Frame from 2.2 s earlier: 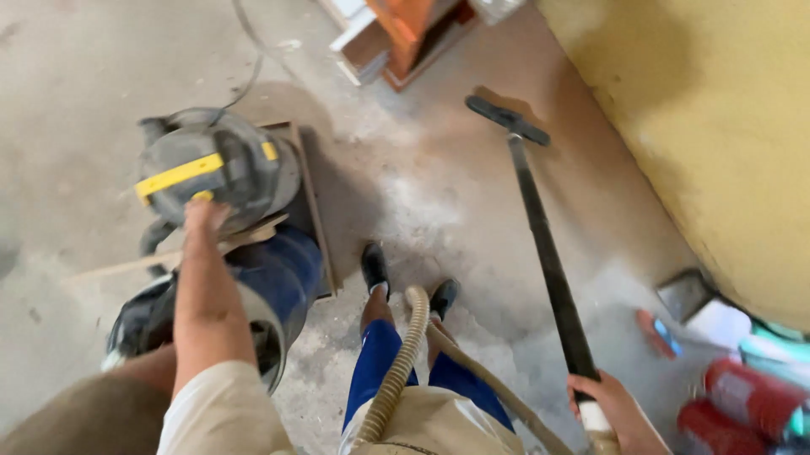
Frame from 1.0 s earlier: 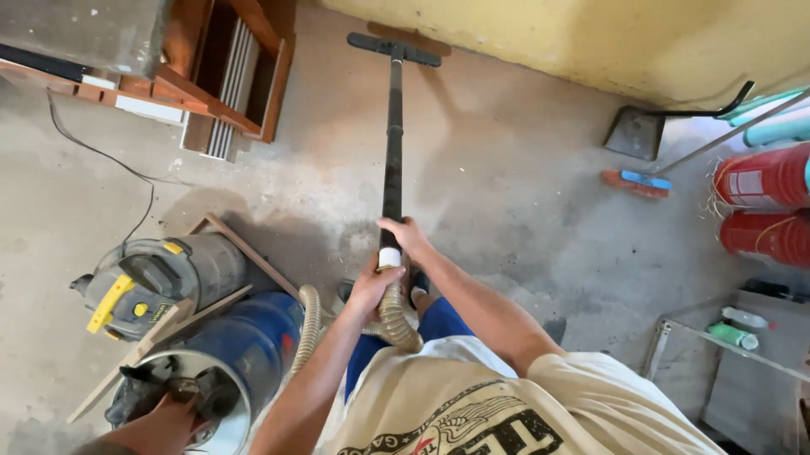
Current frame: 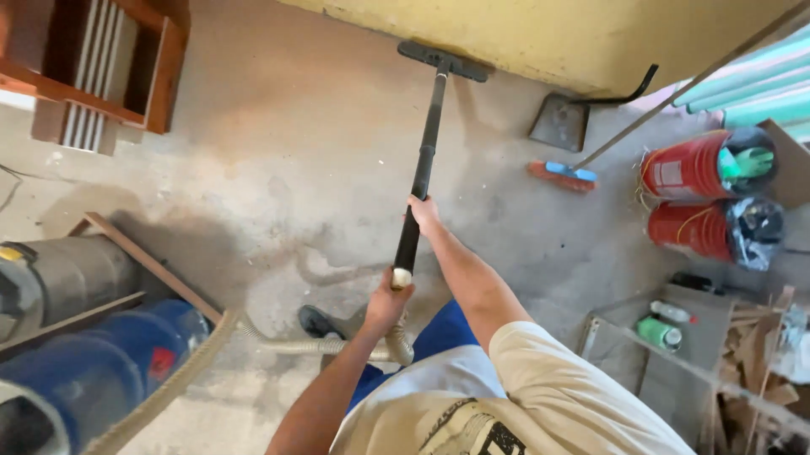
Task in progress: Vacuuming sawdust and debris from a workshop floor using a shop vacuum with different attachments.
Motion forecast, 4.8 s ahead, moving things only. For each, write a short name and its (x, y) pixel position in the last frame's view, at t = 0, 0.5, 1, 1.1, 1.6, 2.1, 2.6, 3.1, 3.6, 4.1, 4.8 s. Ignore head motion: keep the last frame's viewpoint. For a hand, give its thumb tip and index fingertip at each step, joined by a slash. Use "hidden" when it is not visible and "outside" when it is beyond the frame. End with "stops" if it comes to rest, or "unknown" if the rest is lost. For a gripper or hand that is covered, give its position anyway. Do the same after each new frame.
black vacuum tube with floor nozzle: (439, 86) (457, 81) (438, 121) (429, 140) (394, 214) (409, 180) (417, 110) (392, 146) (370, 239) (409, 227) (520, 105)
black vacuum extension tube: (415, 210) (444, 190) (417, 234) (411, 250) (381, 346) (403, 311) (406, 185) (387, 255) (378, 364) (409, 365) (508, 210)
beige ribbed vacuum hose: (234, 321) (305, 288) (276, 295) (267, 316) (265, 380) (257, 365) (278, 266) (263, 304) (244, 423) (277, 375) (355, 273)
left hand: (415, 289)/(393, 273) (456, 248)/(433, 238) (420, 294)/(402, 285) (414, 312)/(395, 303) (386, 422)/(367, 408) (410, 385)/(391, 373) (412, 241)/(399, 233) (400, 316)/(382, 308) (392, 445)/(375, 432) (417, 449)/(398, 431) (524, 274)/(500, 265)
right hand: (406, 204)/(413, 205) (432, 188)/(439, 190) (409, 226)/(417, 228) (402, 243)/(411, 243) (370, 334)/(385, 330) (392, 302)/(402, 299) (398, 182)/(406, 187) (378, 250)/(389, 251) (369, 358)/(384, 350) (400, 357)/(409, 351) (495, 212)/(501, 214)

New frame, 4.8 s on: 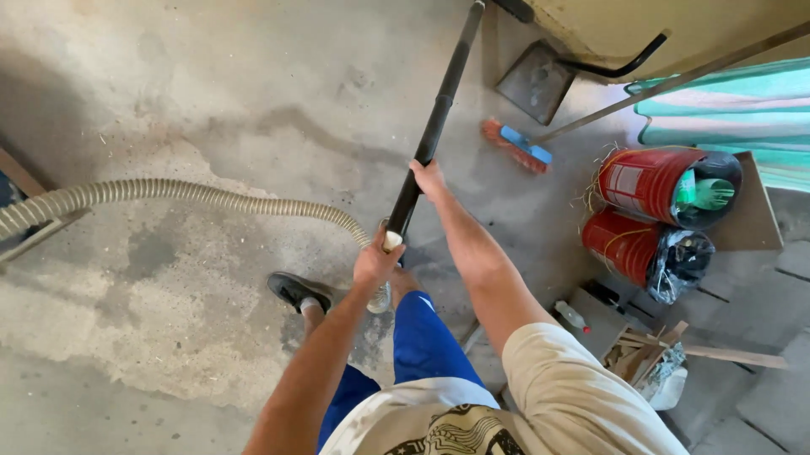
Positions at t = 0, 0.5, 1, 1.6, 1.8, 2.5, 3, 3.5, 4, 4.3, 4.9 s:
black vacuum tube with floor nozzle: (472, 24) (457, 57) (376, 156) (281, 252) (261, 259) outside outside outside (54, 34) (8, 87) outside
black vacuum extension tube: (420, 166) (403, 202) (316, 298) (228, 408) (210, 419) (207, 98) (140, 13) (110, 92) (49, 212) (6, 272) outside
beige ribbed vacuum hose: (184, 191) (182, 279) (75, 294) (9, 344) outside outside outside outside outside outside outside
left hand: (403, 251)/(384, 231) (388, 276)/(369, 259) (294, 387)/(278, 359) outside outside (179, 190)/(170, 175) (87, 83)/(84, 71) (52, 172)/(54, 157) outside outside outside
right hand: (409, 164)/(420, 169) (392, 194)/(403, 196) (310, 289)/(326, 292) (223, 395)/(239, 399) (209, 395)/(222, 399) (210, 94)/(241, 107) (149, 13)/(185, 37) (118, 84)/(157, 101) (64, 198)/(104, 206) (34, 254)/(64, 261) (27, 168)/(71, 181)

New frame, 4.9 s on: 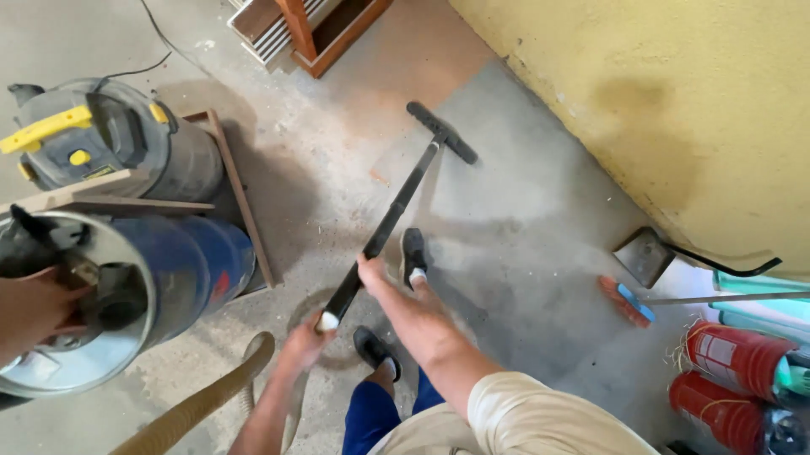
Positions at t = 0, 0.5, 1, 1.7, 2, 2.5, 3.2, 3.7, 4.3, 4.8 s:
black vacuum tube with floor nozzle: (430, 152) (485, 37) (464, 33) (382, 114) (349, 153) (353, 132) outside (419, 27) (367, 105) (348, 192)
black vacuum extension tube: (364, 262) (429, 136) (400, 132) (323, 232) (291, 286) (299, 265) (390, 80) (365, 127) (343, 232) (351, 331)
beige ribbed vacuum hose: (257, 354) (339, 172) (320, 185) (214, 403) (242, 342) (191, 426) (257, 311) (262, 312) (276, 377) (272, 346)
left hand: (338, 330)/(325, 312) (415, 179)/(401, 171) (385, 176)/(373, 169) (297, 293)/(281, 284) (259, 357)/(250, 345) (266, 338)/(256, 322) (377, 118)/(363, 112) (344, 169)/(335, 164) (338, 296)/(320, 289) (354, 411)/(340, 396)
right hand: (358, 252)/(366, 264) (417, 134)/(426, 151) (392, 133)/(400, 151) (315, 225)/(330, 239) (287, 275)/(297, 284) (298, 256)/(309, 265) (382, 81)/(391, 101) (357, 128)/(370, 142) (334, 230)/(353, 235) (342, 322)/(353, 320)

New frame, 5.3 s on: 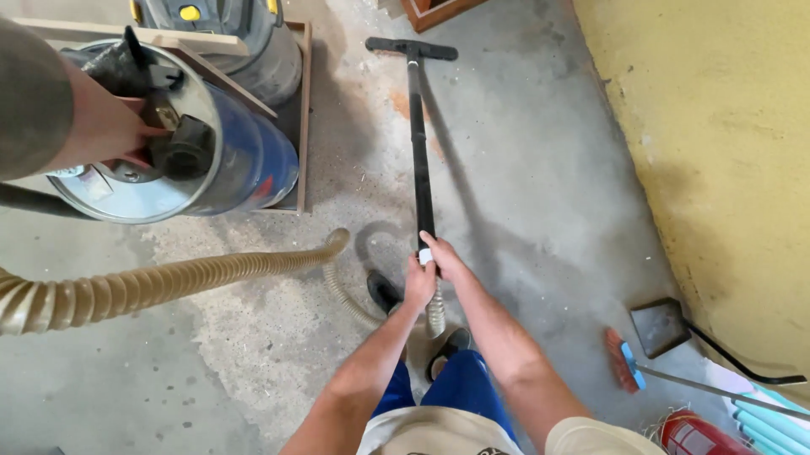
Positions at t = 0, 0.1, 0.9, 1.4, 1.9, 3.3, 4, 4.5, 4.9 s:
black vacuum tube with floor nozzle: (414, 73) (423, 79) (470, 188) (481, 233) (445, 131) (478, 279) (482, 250) (486, 369) (487, 432)
black vacuum extension tube: (423, 192) (436, 197) (504, 303) (521, 363) (475, 242) (480, 403) (456, 344) outside outside
beige ribbed vacuum hose: (278, 262) (286, 250) (328, 277) (327, 307) (317, 213) (301, 363) (373, 221) (284, 353) (317, 351)
left hand: (435, 264)/(422, 259) (452, 271)/(438, 266) (511, 353)/(502, 359) (529, 383)/(517, 382) (503, 306)/(480, 302) (489, 440)/(475, 425) (466, 393)/(452, 363) outside outside
right hand: (417, 233)/(422, 243) (430, 236)/(435, 248) (514, 360)/(518, 363) (531, 426)/(539, 419) (476, 300)/(486, 293) outside (435, 400)/(441, 399) outside outside

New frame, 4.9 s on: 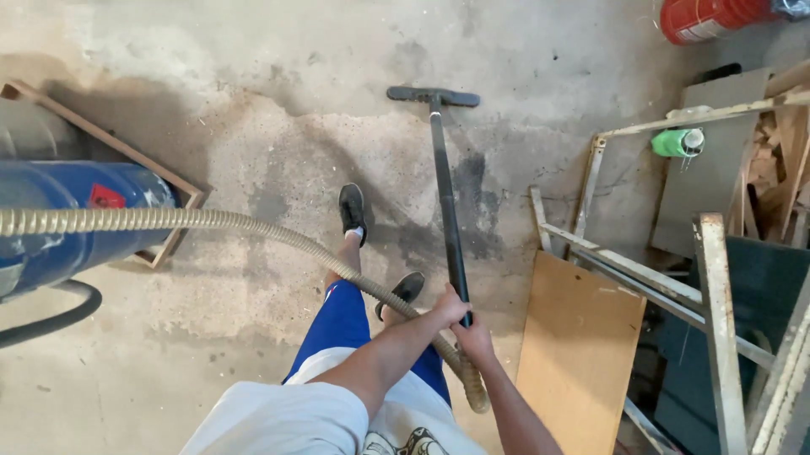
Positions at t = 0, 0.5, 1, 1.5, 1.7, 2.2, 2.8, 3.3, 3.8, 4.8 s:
black vacuum tube with floor nozzle: (437, 123) outside outside outside outside outside outside outside outside outside
black vacuum extension tube: (454, 259) (427, 86) outside outside outside outside outside outside outside outside
beige ribbed vacuum hose: (240, 224) (182, 168) (200, 59) (181, 29) (157, 46) outside outside outside outside outside
left hand: (472, 303)/(449, 283) (438, 134)/(425, 137) (437, 22)/(422, 34) outside/(386, 7) outside outside outside outside outside outside
right hand: (449, 321)/(460, 318) (425, 146)/(434, 155) outside outside outside outside outside outside outside outside

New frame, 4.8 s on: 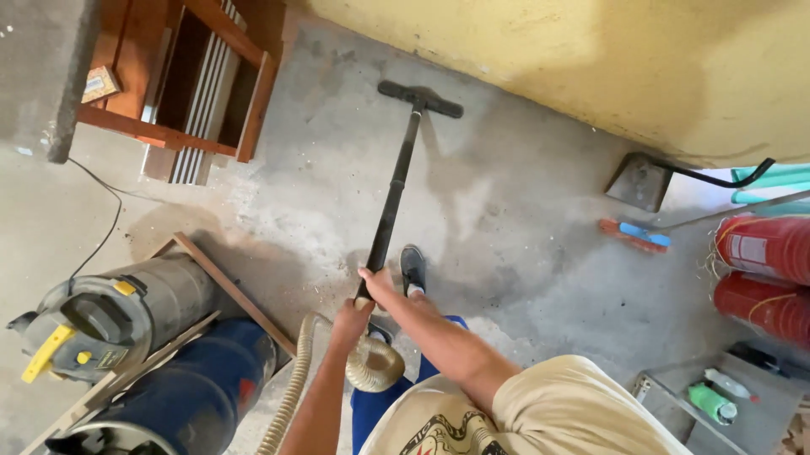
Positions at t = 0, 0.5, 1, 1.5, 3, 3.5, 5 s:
black vacuum tube with floor nozzle: (414, 123) (395, 158) (441, 171) (560, 175) (450, 56) (433, 37) (539, 57)
black vacuum extension tube: (380, 244) (370, 301) (358, 396) (389, 423) (333, 22) (344, 43) (456, 64)
beige ribbed vacuum hose: (308, 329) (273, 366) outside outside (324, 249) (335, 189) (406, 227)
left hand: (381, 301)/(362, 308) (368, 374)/(352, 380) outside outside (379, 61)/(358, 67) (355, 50)/(350, 54) (481, 94)/(473, 99)
right hand: (354, 269)/(369, 275) (360, 268)/(368, 278) (389, 256)/(396, 255) (472, 236)/(474, 238) (479, 52)/(478, 67) (461, 30)/(457, 48) (563, 46)/(559, 62)

